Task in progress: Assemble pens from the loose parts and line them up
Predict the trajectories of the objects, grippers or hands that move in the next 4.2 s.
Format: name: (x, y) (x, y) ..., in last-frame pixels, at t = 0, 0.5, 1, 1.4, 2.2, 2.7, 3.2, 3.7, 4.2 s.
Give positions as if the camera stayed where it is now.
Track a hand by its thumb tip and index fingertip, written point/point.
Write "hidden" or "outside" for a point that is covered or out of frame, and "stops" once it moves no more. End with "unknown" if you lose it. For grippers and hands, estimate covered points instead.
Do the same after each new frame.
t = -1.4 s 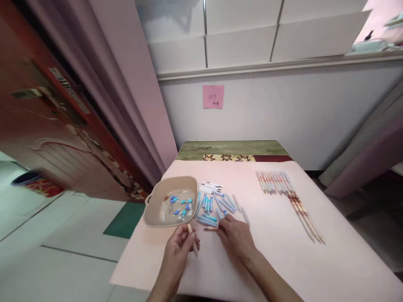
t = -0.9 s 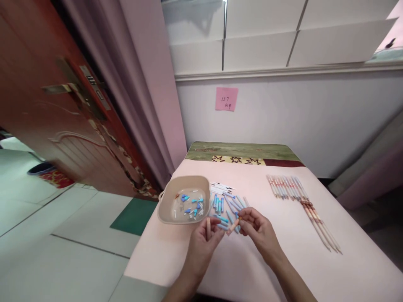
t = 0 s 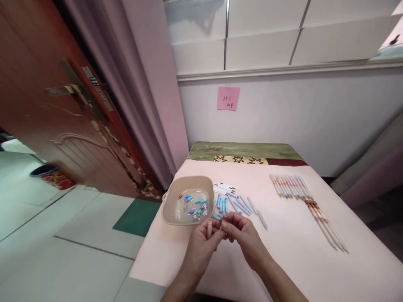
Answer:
beige pen barrel: (210, 229) (215, 212) hidden hidden (230, 208) stops
short peach and brown pen top: (222, 225) (234, 214) (250, 193) (247, 198) (243, 180) (248, 182) (242, 181) (235, 185) (236, 185)
left hand: (227, 228)/(223, 230) (230, 210)/(227, 207) (240, 205)/(236, 204) (242, 204)/(239, 198) (172, 186)/(169, 188) (180, 193)/(182, 194) (196, 193)/(198, 192) (229, 179)/(230, 181) (232, 181)/(237, 182)
right hand: (223, 222)/(223, 224) (234, 219)/(232, 216) (250, 195)/(247, 195) (251, 198)/(243, 196) (243, 182)/(241, 181) (248, 185)/(245, 183) (243, 184)/(240, 184) (238, 187)/(234, 185) (239, 188)/(234, 186)

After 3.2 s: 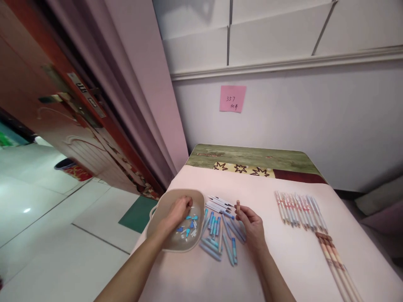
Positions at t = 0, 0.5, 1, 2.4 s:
short peach and brown pen top: (238, 206) (227, 212) (228, 214) (230, 211)
left hand: (188, 210)/(189, 210) (218, 209)/(220, 210) (222, 211)/(228, 212) (188, 200)/(190, 206)
right hand: (238, 210)/(235, 208) (230, 217)/(226, 212) (230, 219)/(226, 215) (233, 215)/(229, 210)

